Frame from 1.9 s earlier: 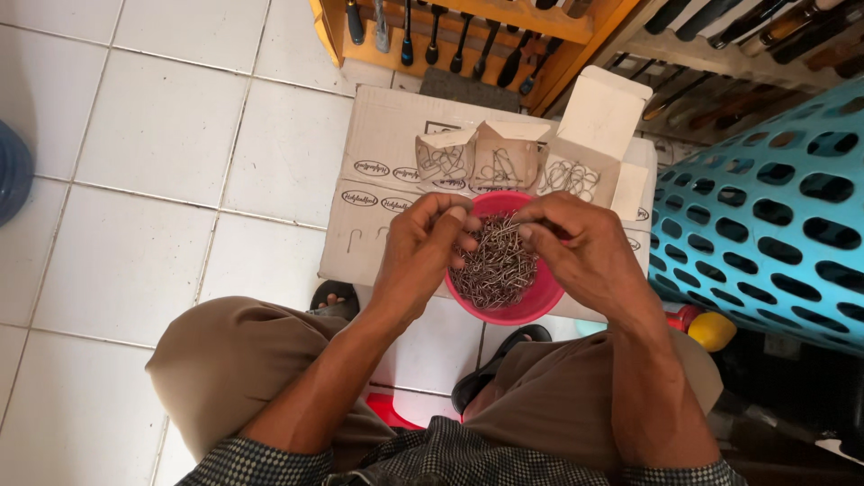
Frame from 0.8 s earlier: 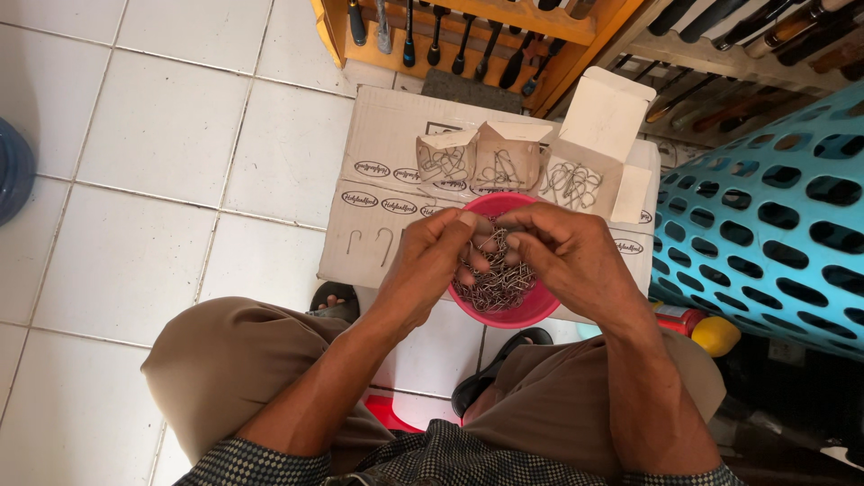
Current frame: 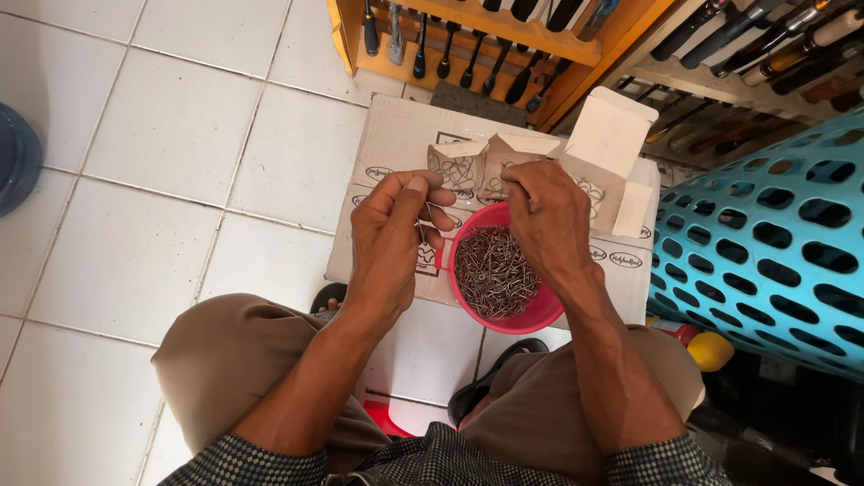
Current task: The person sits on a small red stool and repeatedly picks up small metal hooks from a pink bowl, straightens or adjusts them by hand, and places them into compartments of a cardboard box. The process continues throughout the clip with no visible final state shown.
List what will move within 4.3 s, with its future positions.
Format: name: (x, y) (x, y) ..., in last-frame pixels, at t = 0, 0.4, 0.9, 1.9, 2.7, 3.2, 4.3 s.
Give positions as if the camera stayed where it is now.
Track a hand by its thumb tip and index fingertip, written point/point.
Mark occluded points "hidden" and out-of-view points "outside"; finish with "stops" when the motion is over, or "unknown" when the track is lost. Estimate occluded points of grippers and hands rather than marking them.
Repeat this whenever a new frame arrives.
metal fishing hook: (428, 213) (423, 222) (421, 222) (436, 222) (460, 235) hidden hidden
left hand: (419, 182)/(441, 181) (419, 180)/(440, 180) (419, 178)/(438, 178) (435, 187)/(452, 188) (462, 208)/(478, 214) (498, 260)/(510, 245) (499, 261)/(510, 238)
right hand: (513, 182)/(499, 177) (496, 172)/(487, 166) (515, 190)/(502, 186) (473, 280)/(474, 280) (526, 250)/(520, 252) (545, 233)/(541, 238) (541, 243)/(538, 246)

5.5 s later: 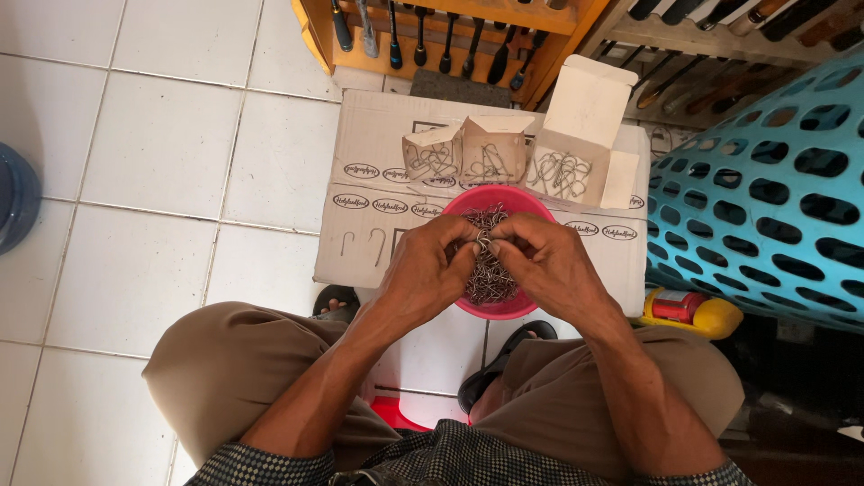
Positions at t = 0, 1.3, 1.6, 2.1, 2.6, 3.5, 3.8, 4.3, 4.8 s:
metal fishing hook: hidden hidden hidden (451, 232) (453, 230) (436, 219) (427, 217) (433, 214) (435, 219)
metal fishing hook: (485, 242) (483, 241) (490, 242) (465, 239) (463, 231) (494, 160) hidden hidden hidden
left hand: (470, 247)/(479, 242) (464, 237)/(473, 230) (467, 247)/(478, 241) (438, 203)/(462, 198) (448, 228)/(460, 200) (428, 214)/(441, 196) (419, 208)/(435, 191) (426, 207)/(439, 191) (431, 211)/(446, 197)
right hand: (495, 248)/(488, 247) (490, 250)/(488, 244) (500, 245)/(499, 238) (474, 254)/(475, 241) (468, 242)/(462, 236) (502, 167)/(496, 165) (505, 195)/(495, 196) (460, 258)/(463, 255) (483, 253)/(477, 257)

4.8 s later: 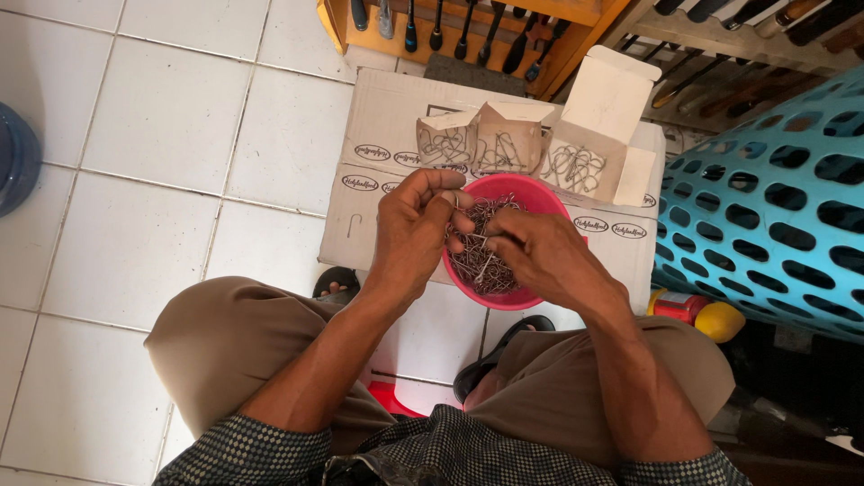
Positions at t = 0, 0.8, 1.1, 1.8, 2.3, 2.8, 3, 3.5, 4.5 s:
metal fishing hook: (451, 205) hidden hidden hidden (471, 235) (480, 254) (481, 253) (475, 227) (463, 209)
metal fishing hook: (479, 242) (494, 235) (491, 249) (515, 237) (516, 227) (492, 251) (493, 250) (607, 167) hidden
left hand: (447, 197)/(463, 183) (484, 230)/(484, 226) (476, 216)/(474, 217) (503, 235)/(505, 242) (475, 191)/(497, 212) (486, 197)/(508, 230) (488, 201)/(506, 229) (474, 191)/(494, 209) (455, 179)/(476, 192)
right hand: (496, 244)/(489, 247) (509, 243)/(496, 227) (513, 255)/(497, 239) (525, 239)/(509, 234) (528, 227)/(518, 213) (508, 238)/(490, 238) (512, 240)/(492, 232) (630, 167)/(627, 152) (479, 254)/(475, 257)

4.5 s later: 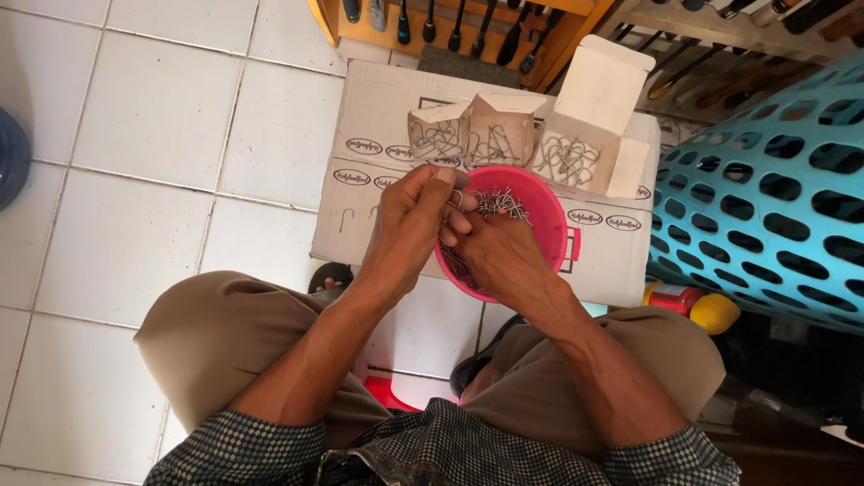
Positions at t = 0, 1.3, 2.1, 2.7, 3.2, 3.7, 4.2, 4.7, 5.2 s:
metal fishing hook: (455, 201) (487, 224) (472, 238) (477, 244) (479, 244) (478, 232) (469, 220) (457, 208) (456, 202)
metal fishing hook: hidden (507, 222) (488, 236) (494, 242) (492, 244) (518, 212) (596, 161) hidden hidden
left hand: (446, 170)/(468, 183) (485, 218)/(494, 212) (477, 192)/(500, 208) (479, 196)/(501, 214) (483, 200)/(501, 224) (473, 197)/(495, 211) (464, 217)/(489, 202) (451, 200)/(473, 188) (449, 193)/(469, 184)
right hand: (473, 248)/(469, 250) (509, 230)/(499, 213) (511, 231)/(483, 221) (510, 230)/(478, 227) (500, 234)/(476, 235) (554, 211)/(527, 198) (623, 164)/(609, 150) (499, 237)/(489, 234) (503, 228)/(492, 231)

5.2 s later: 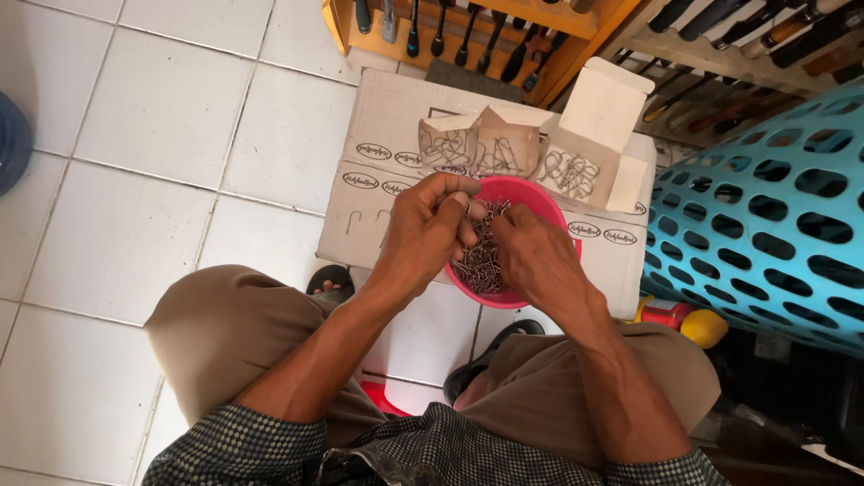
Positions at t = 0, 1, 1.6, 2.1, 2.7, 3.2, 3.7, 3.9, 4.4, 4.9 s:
metal fishing hook: (467, 207) (476, 231) (476, 237) (476, 236) (478, 221) (479, 219) (472, 212) stops
metal fishing hook: hidden (492, 233) (489, 232) (490, 233) (614, 176) (608, 177) hidden hidden hidden hidden
left hand: (461, 198)/(480, 190) (476, 189)/(501, 207) (480, 191)/(504, 208) (481, 192)/(504, 208) (476, 193)/(494, 200) (478, 191)/(493, 200) (469, 186)/(486, 192) stops
right hand: (508, 235)/(496, 238) (513, 230)/(492, 225) (513, 231)/(492, 216) (509, 230)/(492, 224) (648, 178)/(638, 175) (632, 177)/(625, 171) (548, 199)/(537, 194) (512, 233)/(502, 232) (498, 242)/(494, 253) (494, 240)/(496, 246)

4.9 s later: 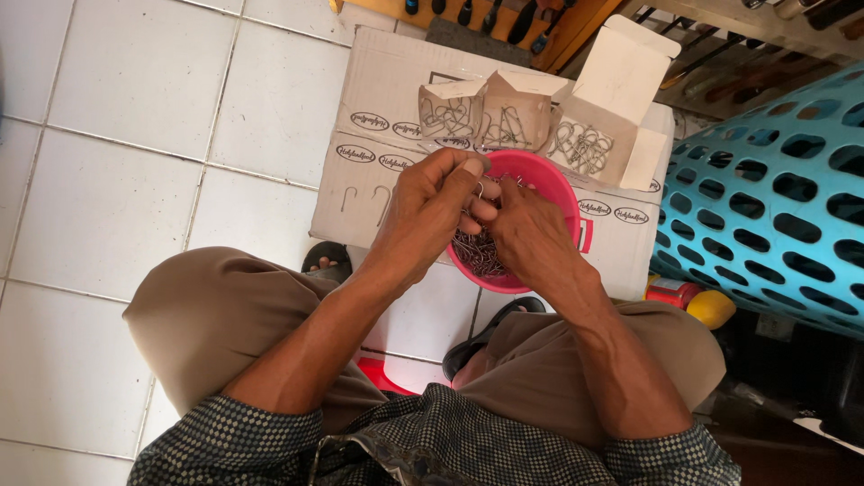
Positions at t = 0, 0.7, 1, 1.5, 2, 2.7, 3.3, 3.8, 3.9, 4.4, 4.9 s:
metal fishing hook: (478, 189) (480, 190) (479, 190) (466, 179) (476, 200) (464, 203) hidden hidden hidden hidden hidden
metal fishing hook: hidden hidden hidden (507, 208) (499, 200) (477, 182) (482, 194) (488, 193) (488, 192) (483, 184) (484, 182)
left hand: (476, 164)/(494, 168) (476, 165)/(493, 169) (475, 163)/(493, 167) (461, 151)/(477, 152) (472, 163)/(498, 171) (473, 166)/(483, 161) (481, 170)/(494, 176) (488, 183)/(502, 180) (488, 181)/(500, 182) (478, 166)/(489, 171) (479, 165)/(487, 172)
right hand: (500, 220)/(502, 226) (467, 227)/(468, 224) (468, 231)/(469, 225) (525, 216)/(517, 210) (515, 193)/(515, 198) (505, 203)/(486, 193) (524, 199)/(519, 180) (530, 196)/(530, 176) (528, 192)/(528, 182) (520, 202)/(516, 197) (522, 196)/(519, 196)

